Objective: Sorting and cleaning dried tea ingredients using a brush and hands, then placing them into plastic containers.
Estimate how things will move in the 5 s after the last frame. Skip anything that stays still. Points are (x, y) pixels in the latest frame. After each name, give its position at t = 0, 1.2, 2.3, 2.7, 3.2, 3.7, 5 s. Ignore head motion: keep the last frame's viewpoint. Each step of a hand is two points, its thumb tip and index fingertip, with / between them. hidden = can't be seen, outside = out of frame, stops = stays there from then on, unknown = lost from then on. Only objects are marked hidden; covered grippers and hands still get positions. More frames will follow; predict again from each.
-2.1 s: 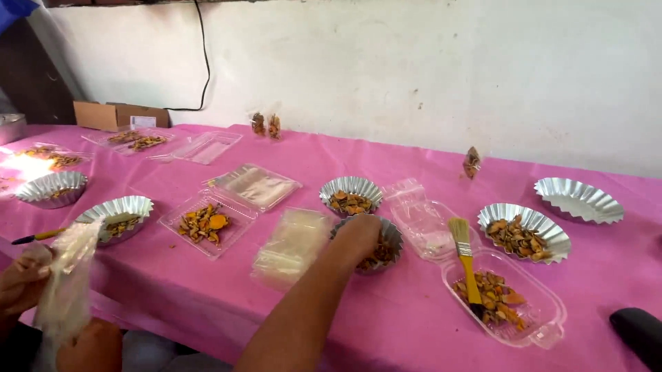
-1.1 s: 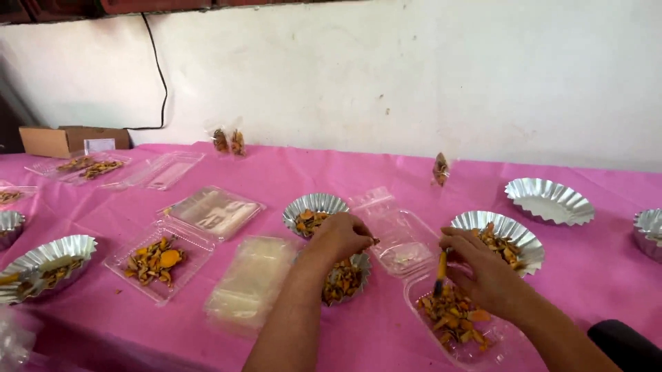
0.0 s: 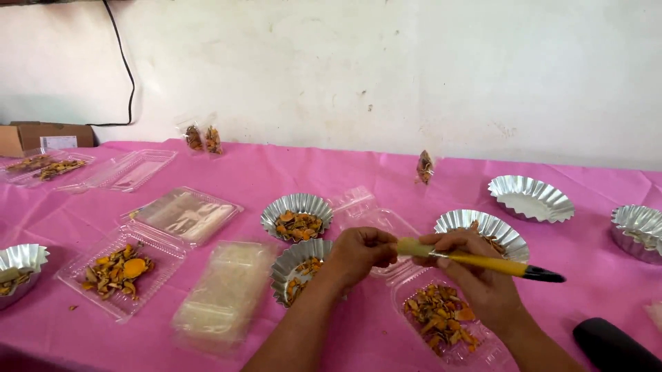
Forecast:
yellow-handled brush with black tip: (476, 260) (503, 240) (500, 241) (501, 243) (495, 247) (480, 258) (477, 254)
small dried tea slice: hidden hidden hidden hidden hidden (374, 253) (397, 255)
left hand: (396, 247)/(399, 244) (316, 270)/(320, 266) (313, 262)/(319, 260) (310, 257)/(323, 258) (334, 245)/(334, 248) (376, 248)/(377, 244) (400, 260)/(397, 223)
right hand: (441, 258)/(436, 250) (465, 234)/(466, 228) (460, 237)/(457, 230) (458, 238)/(458, 233) (453, 243)/(452, 236) (444, 263)/(434, 251) (442, 260)/(438, 252)

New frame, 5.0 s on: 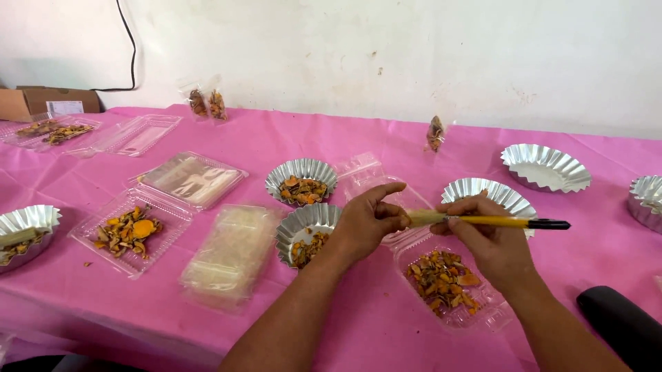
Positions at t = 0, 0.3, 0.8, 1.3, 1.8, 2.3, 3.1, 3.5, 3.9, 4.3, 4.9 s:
yellow-handled brush with black tip: (486, 220) (475, 227) (503, 217) (524, 205) (518, 205) (512, 206) (510, 208) (491, 228) (484, 227) (481, 227) (522, 205)
small dried tea slice: hidden hidden hidden hidden hidden hidden hidden (397, 220) (399, 214) (395, 212) (425, 241)
left hand: (406, 224)/(405, 187) (402, 221)/(405, 175) (406, 215)/(398, 173) (439, 264)/(454, 234) (330, 219)/(340, 217) (319, 234)/(328, 236) (318, 217)/(330, 217) (395, 224)/(400, 219) (400, 221)/(399, 211) (396, 217)/(398, 210) (422, 238)/(430, 234)
right hand: (450, 223)/(446, 216) (442, 228)/(439, 219) (462, 215)/(456, 206) (479, 198)/(479, 198) (476, 197)/(476, 196) (469, 200)/(468, 197) (465, 203)/(462, 200) (452, 230)/(441, 219) (440, 229)/(435, 221) (443, 229)/(434, 221) (471, 203)/(470, 204)

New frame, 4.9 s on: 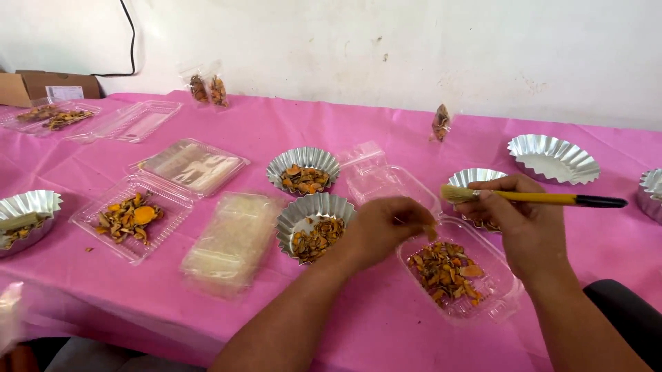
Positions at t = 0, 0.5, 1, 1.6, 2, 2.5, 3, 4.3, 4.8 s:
yellow-handled brush with black tip: (531, 197) (529, 197) (518, 199) (513, 202) (501, 220) (507, 212) (516, 217) (514, 201) (527, 199)
small dried tea slice: hidden hidden hidden hidden (403, 214) (394, 197) (405, 209) (415, 212) hidden
left hand: (426, 230)/(434, 226) (333, 210)/(354, 207) (316, 221)/(320, 217) (318, 204)/(337, 200) (399, 219)/(406, 199) (396, 205)/(394, 182) (407, 215)/(406, 179) (410, 212)/(417, 178) (409, 247)/(450, 232)
right hand: (478, 195)/(476, 196) (480, 191)/(477, 192) (473, 194)/(472, 193) (466, 199)/(464, 196) (454, 215)/(448, 207) (464, 207)/(458, 200) (466, 209)/(461, 199) (467, 201)/(464, 199) (479, 191)/(478, 191)

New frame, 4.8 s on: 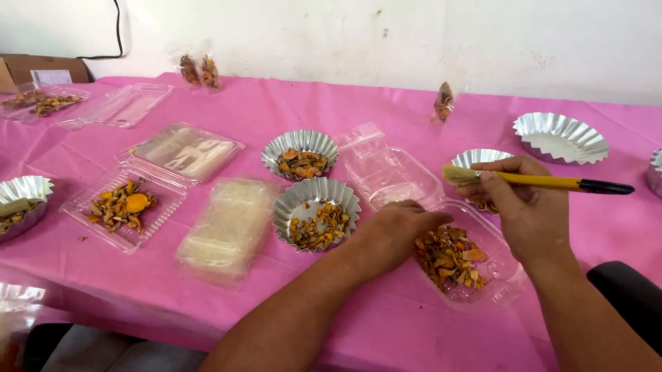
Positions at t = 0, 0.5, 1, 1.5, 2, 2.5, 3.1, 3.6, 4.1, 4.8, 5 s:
yellow-handled brush with black tip: (535, 181) (532, 181) (539, 180) (536, 183) (526, 184) (503, 190) (539, 180) (534, 179) (529, 180) (520, 194) (498, 195)
left hand: (409, 232)/(452, 216) (433, 238)/(441, 230) (340, 230)/(353, 234) (343, 238)/(347, 227) (357, 214)/(362, 222) (397, 199)/(403, 197) (438, 237)/(434, 233) (305, 213)/(319, 214) (305, 208)/(318, 209) (390, 192)/(391, 191) (399, 195)/(400, 190)
right hand: (483, 173)/(482, 172) (482, 173)/(481, 175) (485, 172)/(484, 171) (484, 174)/(483, 175) (478, 178)/(476, 178) (457, 196)/(449, 190) (482, 175)/(481, 176) (479, 176)/(473, 176) (475, 178)/(473, 177) (473, 197)/(461, 184) (456, 196)/(448, 189)

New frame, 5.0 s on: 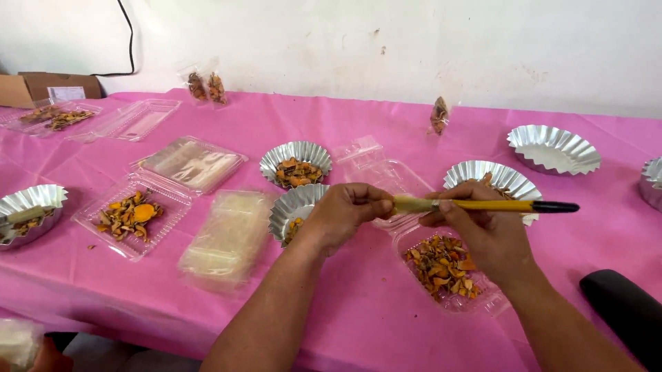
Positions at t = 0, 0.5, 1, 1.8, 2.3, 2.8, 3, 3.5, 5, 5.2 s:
yellow-handled brush with black tip: (484, 205) (496, 210) (505, 206) (462, 232) (508, 202) (509, 200) (509, 197) (510, 196) (495, 216) (485, 210)
small dried tea slice: (392, 209) (395, 201) (399, 199) (391, 187) (405, 203) hidden hidden hidden hidden hidden
left hand: (392, 205)/(393, 201) (393, 197)/(395, 195) (396, 200)/(400, 194) (390, 190)/(389, 183) (407, 204)/(411, 199) (431, 258)/(447, 253) (411, 213)/(398, 217) (311, 226)/(322, 230) (391, 213)/(394, 207) (394, 218)/(397, 210)
right hand: (444, 206)/(437, 199) (449, 205)/(445, 196) (456, 204)/(448, 192) (426, 220)/(427, 206) (463, 192)/(461, 181) (465, 187)/(465, 180) (466, 186)/(466, 180) (468, 184)/(468, 179) (438, 211)/(432, 202) (440, 209)/(439, 198)

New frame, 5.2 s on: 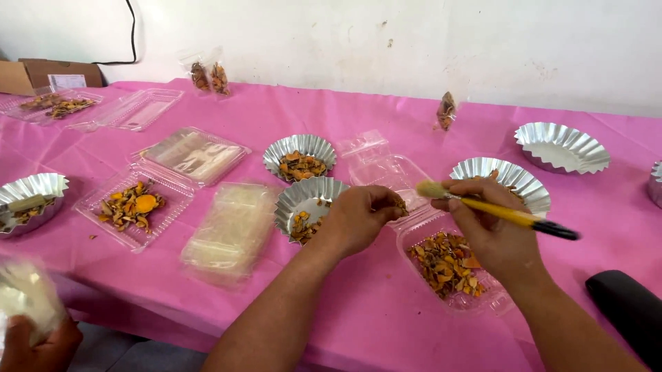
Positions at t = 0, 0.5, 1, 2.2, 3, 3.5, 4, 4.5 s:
yellow-handled brush with black tip: (493, 209) (486, 225) (493, 202) (509, 218) (526, 192) (521, 195) stops
left hand: (399, 214)/(402, 207) (398, 214)/(401, 207) (402, 202)/(405, 201) (404, 207)/(409, 205) (438, 243)/(442, 234) (445, 262)/(440, 252) (388, 186)/(378, 197) (302, 226)/(303, 221)
right hand: (447, 206)/(446, 196) (440, 214)/(432, 199) (451, 206)/(445, 204) (454, 206)/(446, 196) (483, 183)/(478, 185) (478, 185)/(473, 186) stops

